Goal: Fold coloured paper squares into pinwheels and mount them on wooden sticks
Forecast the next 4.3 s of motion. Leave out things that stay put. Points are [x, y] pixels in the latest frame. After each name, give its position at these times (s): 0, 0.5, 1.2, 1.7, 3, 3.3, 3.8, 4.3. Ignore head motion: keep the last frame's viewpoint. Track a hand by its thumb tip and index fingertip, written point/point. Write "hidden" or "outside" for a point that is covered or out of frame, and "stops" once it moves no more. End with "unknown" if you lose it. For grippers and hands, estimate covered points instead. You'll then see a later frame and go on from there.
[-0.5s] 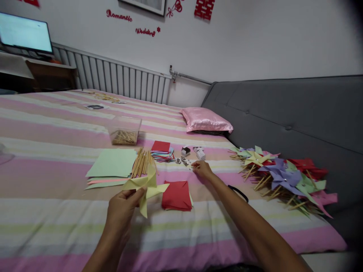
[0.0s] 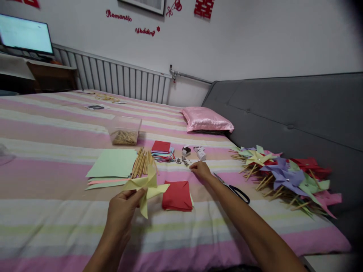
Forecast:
yellow paper pinwheel: [147, 187] [149, 189] [160, 195] stops
small metal pin: hidden [181, 167] [162, 199] [162, 199] [160, 198] [159, 199] hidden hidden
left hand: [148, 188]/[145, 191] [151, 188]/[149, 192] [165, 197]/[161, 202] [165, 200]/[162, 204] [162, 199]/[160, 201] [162, 199]/[161, 197] [163, 197]/[159, 208] [163, 198]/[161, 203]
right hand: [191, 169]/[190, 168] [181, 171]/[180, 170] [164, 201]/[164, 200] [164, 200]/[163, 200] [162, 197]/[162, 197] [163, 197]/[161, 199] [163, 197]/[167, 198] [162, 197]/[160, 193]

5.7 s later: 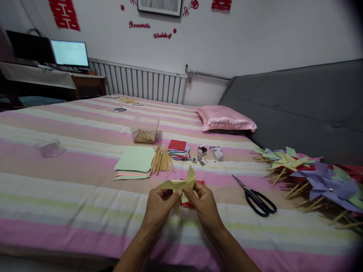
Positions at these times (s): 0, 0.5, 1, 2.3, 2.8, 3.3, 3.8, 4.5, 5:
yellow paper pinwheel: [182, 187] [183, 193] [195, 188] [218, 179] [217, 205] [202, 216] [197, 209] [192, 206] [186, 204]
wooden stick: hidden hidden hidden [168, 161] [183, 191] [186, 199] [190, 203] [187, 201] [181, 200]
left hand: [185, 193]/[185, 189] [186, 195]/[182, 198] [171, 184]/[173, 190] [172, 165]/[170, 170] [178, 203]/[181, 203] [171, 203]/[175, 204] [171, 204]/[176, 208] [168, 202]/[172, 206] [163, 205]/[168, 208]
right hand: [184, 188]/[181, 186] [185, 197]/[181, 191] [198, 191]/[192, 186] [222, 181]/[213, 175] [220, 205]/[214, 202] [213, 213]/[209, 211] [210, 213]/[208, 212] [205, 209]/[204, 209] [197, 206]/[196, 207]

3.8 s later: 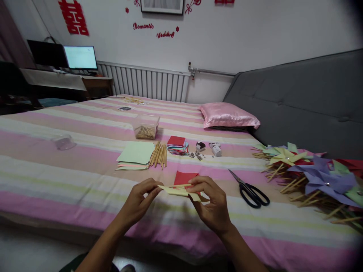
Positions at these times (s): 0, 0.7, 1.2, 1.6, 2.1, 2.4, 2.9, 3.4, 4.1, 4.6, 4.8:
yellow paper pinwheel: [181, 192] [177, 189] [172, 188] [173, 190] [180, 193] [185, 193] [186, 192] [188, 187] [185, 171] [183, 165] [183, 167]
wooden stick: [175, 187] [173, 185] [168, 184] [164, 187] [169, 190] [174, 186] [177, 187] [176, 189] [173, 180] stops
left hand: [160, 188]/[164, 192] [157, 186]/[161, 190] [152, 188]/[157, 191] [150, 189]/[156, 193] [154, 191]/[158, 198] [159, 190]/[164, 192] [162, 190]/[168, 191] [165, 193]/[171, 197] [167, 186]/[169, 191] [168, 185]/[170, 188] [167, 185]/[170, 188]
right hand: [191, 195]/[189, 193] [187, 191]/[184, 191] [181, 189]/[179, 190] [177, 191]/[177, 190] [182, 192]/[182, 192] [189, 190]/[188, 189] [193, 190]/[193, 190] [193, 186]/[196, 182] [202, 171]/[205, 171] [181, 182]/[186, 180] [193, 172]/[194, 166]

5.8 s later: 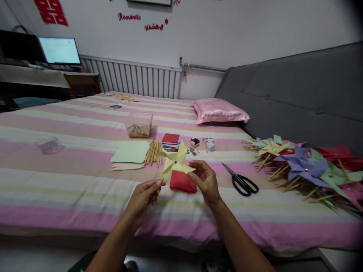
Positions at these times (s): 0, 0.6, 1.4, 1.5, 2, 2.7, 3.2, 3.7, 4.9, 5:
yellow paper pinwheel: [175, 162] [179, 165] [176, 165] [175, 167] [177, 175] [179, 177] [179, 177] [180, 175] [188, 167] [187, 167]
small metal pin: [175, 162] [179, 165] [176, 165] [175, 166] [177, 174] [179, 177] [179, 177] [180, 175] hidden hidden
wooden stick: [165, 176] [168, 181] [163, 179] [161, 179] [163, 182] [164, 184] [165, 183] [166, 181] [180, 182] [179, 182]
left hand: [162, 181]/[165, 184] [167, 184]/[168, 190] [162, 182]/[163, 187] [159, 182]/[161, 187] [157, 182]/[158, 189] [158, 184]/[159, 190] [160, 183]/[161, 191] [160, 183]/[161, 189] [178, 194]/[181, 194] [178, 193]/[181, 196]
right hand: [188, 173]/[190, 163] [184, 175]/[186, 173] [190, 172]/[189, 169] [192, 170]/[193, 162] [187, 177]/[187, 171] [185, 186]/[186, 179] [183, 186]/[185, 183] [185, 178]/[193, 161] [189, 169]/[185, 165] [189, 169]/[185, 166]

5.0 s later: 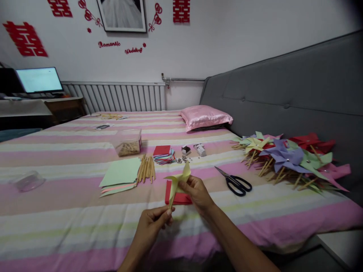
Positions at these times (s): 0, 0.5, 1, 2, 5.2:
yellow paper pinwheel: [179, 180] [176, 178] [174, 178] [167, 178] [285, 142]
wooden stick: [172, 198] [168, 190] [165, 192] [162, 196] hidden
left hand: [173, 210]/[177, 212] [166, 205]/[167, 203] [164, 205]/[166, 204] [165, 204]/[169, 205] [156, 188]/[156, 188]
right hand: [180, 182]/[176, 179] [181, 183]/[181, 177] [178, 186]/[177, 181] [184, 178]/[182, 178] [296, 136]/[314, 131]

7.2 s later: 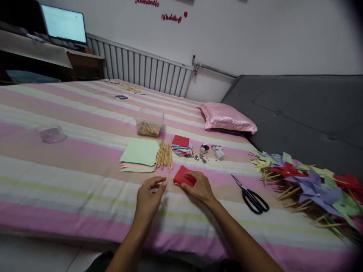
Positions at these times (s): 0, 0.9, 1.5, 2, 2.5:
red paper square with slits: [186, 178] [187, 180] [205, 168] [220, 161] [196, 190]
left hand: [166, 182]/[166, 179] [166, 182]/[166, 179] [194, 197]/[193, 181] [200, 198]/[197, 183] [174, 178]/[184, 173]
right hand: [183, 184]/[185, 175] [190, 176]/[188, 180] [207, 166]/[204, 167] [226, 169]/[221, 167] [203, 194]/[197, 194]

